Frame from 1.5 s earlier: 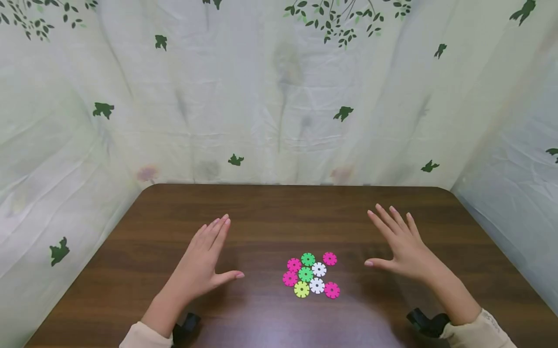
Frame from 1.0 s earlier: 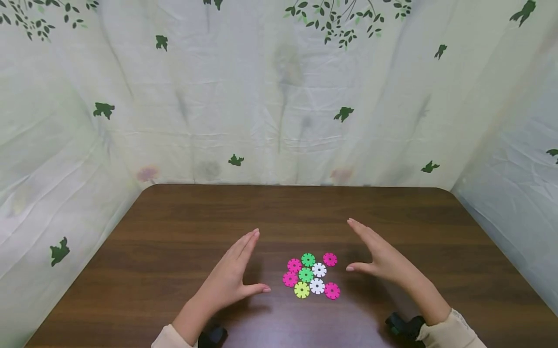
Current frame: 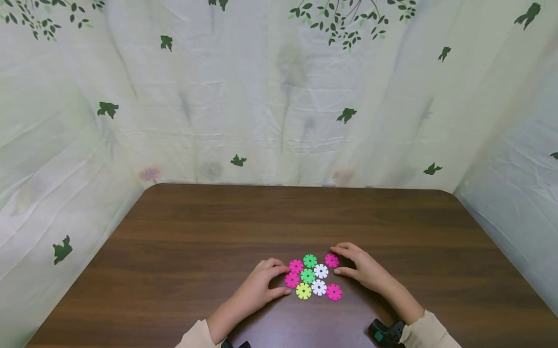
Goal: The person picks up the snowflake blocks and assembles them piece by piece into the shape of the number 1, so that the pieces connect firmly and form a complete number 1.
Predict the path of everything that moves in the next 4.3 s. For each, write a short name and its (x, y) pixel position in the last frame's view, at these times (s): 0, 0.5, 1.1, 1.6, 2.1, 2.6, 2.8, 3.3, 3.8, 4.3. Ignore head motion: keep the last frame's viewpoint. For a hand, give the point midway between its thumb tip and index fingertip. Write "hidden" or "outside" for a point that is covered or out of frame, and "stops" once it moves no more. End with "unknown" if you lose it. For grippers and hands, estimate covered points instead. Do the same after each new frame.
pink snowflake block: (292, 280) (293, 280) (292, 261) (294, 253) (297, 257) (297, 259) (296, 259) (296, 257) (291, 263) (284, 255)
pink snowflake block: (331, 261) (335, 262) (324, 251) (311, 252) (310, 253) (311, 255) (310, 254) (307, 254) (302, 258) (296, 253)
left hand: (283, 280) (285, 279) (283, 262) (284, 254) (292, 258) (292, 259) (292, 259) (292, 255) (295, 260) (289, 254)
right hand: (323, 260) (326, 261) (316, 251) (305, 253) (303, 256) (303, 258) (302, 258) (301, 257) (299, 259) (322, 277)

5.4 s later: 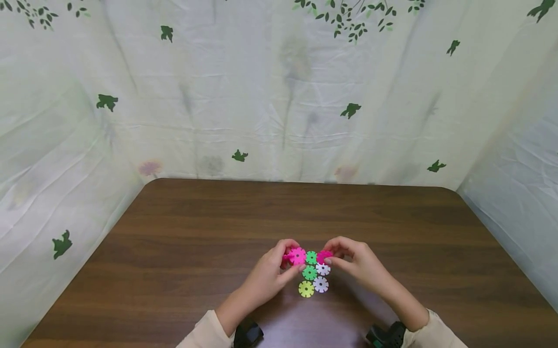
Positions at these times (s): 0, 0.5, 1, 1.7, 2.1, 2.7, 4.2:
pink snowflake block: (287, 257) (290, 260) (289, 259) (286, 266) (278, 259) (275, 260) hidden
pink snowflake block: (297, 256) (300, 259) (298, 260) (294, 262) (285, 253) (283, 253) hidden
pink snowflake block: (324, 256) (314, 254) (311, 253) (305, 256) (296, 250) (293, 250) (299, 264)
white snowflake block: (323, 269) (323, 269) (323, 269) (323, 269) (323, 269) (324, 269) (312, 259)
right hand: (316, 258) (308, 257) (305, 257) (304, 255) (320, 255) (316, 267) (305, 261)

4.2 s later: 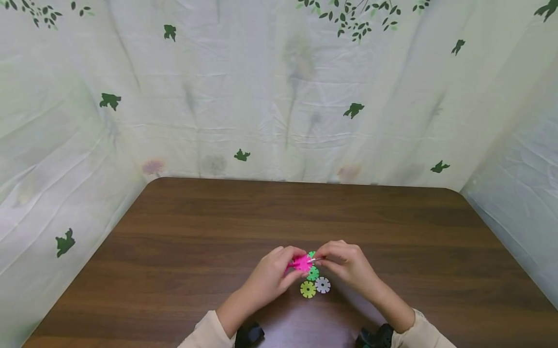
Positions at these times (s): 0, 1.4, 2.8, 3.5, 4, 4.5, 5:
pink snowflake block: (302, 264) (287, 252) (291, 261) (291, 265) (291, 272) (273, 256) (268, 254)
white snowflake block: (315, 260) (298, 250) (300, 259) (302, 262) (298, 266) (279, 249) (275, 245)
white snowflake block: (323, 285) (323, 285) (315, 254) (314, 257) (307, 260) (292, 244) (287, 241)
left hand: (299, 264) (288, 252) (294, 260) (297, 264) (301, 265) (283, 246) (278, 242)
right hand: (307, 261) (315, 276) (309, 258) (307, 261) (302, 262) (308, 250) (306, 255)

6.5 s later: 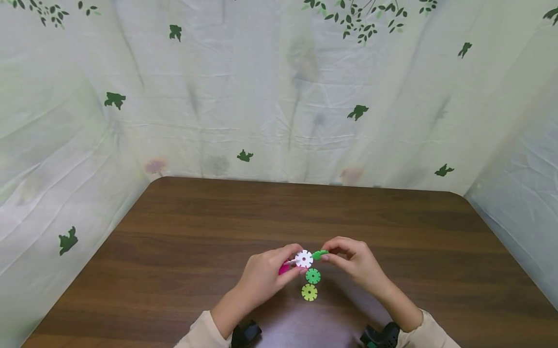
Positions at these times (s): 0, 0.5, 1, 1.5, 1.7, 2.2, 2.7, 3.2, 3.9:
white snowflake block: (292, 262) (294, 265) hidden hidden hidden (264, 248) (274, 257) (286, 271) hidden
white snowflake block: (303, 259) (306, 262) (303, 261) (296, 258) (282, 245) (269, 238) (281, 248) (293, 263) hidden
green snowflake block: (319, 254) (318, 259) (315, 258) (306, 256) (293, 242) (279, 233) (291, 245) (304, 261) (303, 264)
green snowflake block: (313, 276) (313, 276) (313, 276) (313, 276) (313, 276) (313, 277) (316, 264) (319, 257) (315, 262)
left hand: (296, 261) (299, 263) (302, 260) (296, 256) (284, 244) (271, 235) (282, 247) (296, 265) (297, 265)
right hand: (314, 256) (311, 261) (309, 260) (306, 261) (306, 263) (305, 276) (308, 262) (314, 260) (309, 265)

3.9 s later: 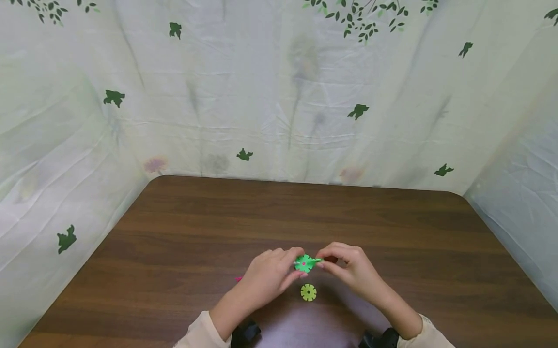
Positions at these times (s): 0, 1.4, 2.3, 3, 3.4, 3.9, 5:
pink snowflake block: hidden hidden hidden hidden hidden (229, 282) (207, 278)
pink snowflake block: (240, 280) (215, 267) (231, 276) (235, 278) (236, 279) (239, 276) (215, 267)
green snowflake block: (303, 264) (267, 239) (288, 261) (292, 268) (292, 266) hidden (262, 245)
green snowflake block: (315, 261) (278, 234) (300, 257) (304, 265) (304, 264) (304, 264) (268, 239)
yellow snowflake block: (308, 292) (308, 292) (318, 258) (318, 261) (316, 260) (312, 262) (279, 234)
left hand: (297, 265) (271, 237) (292, 261) (297, 267) (297, 266) (303, 266) (270, 237)
right hand: (309, 264) (298, 285) (312, 259) (310, 264) (308, 264) (304, 261) (293, 267)

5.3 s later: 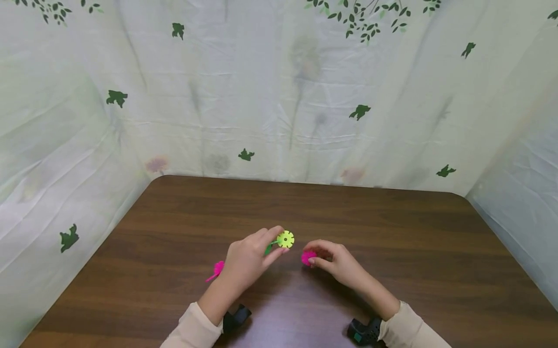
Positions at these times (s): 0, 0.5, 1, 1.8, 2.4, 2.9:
pink snowflake block: (212, 277) (217, 281) (220, 281) (248, 289) (267, 295) (302, 325)
pink snowflake block: (220, 269) (227, 274) (230, 274) (256, 281) (274, 286) (303, 309)
pink snowflake block: hidden hidden hidden hidden (281, 276) (305, 294)
white snowflake block: hidden hidden hidden hidden (289, 267) (307, 281)
white snowflake block: hidden hidden hidden (281, 260) (296, 257) (309, 269)
green snowflake block: (269, 249) (279, 258) (283, 257) (289, 256) (304, 250) (311, 257)
green snowflake block: (274, 243) (285, 253) (290, 258) (300, 255) (313, 243) (311, 245)
yellow snowflake block: (285, 240) (297, 251) (300, 257) (312, 251) (322, 236) (312, 234)
pink snowflake block: (309, 258) (314, 248) (313, 254) (327, 250) (334, 232) (316, 222)
left hand: (277, 242) (288, 252) (293, 258) (289, 250) (285, 255) (300, 265)
right hand: (298, 255) (306, 252) (303, 259) (306, 251) (315, 232) (306, 224)

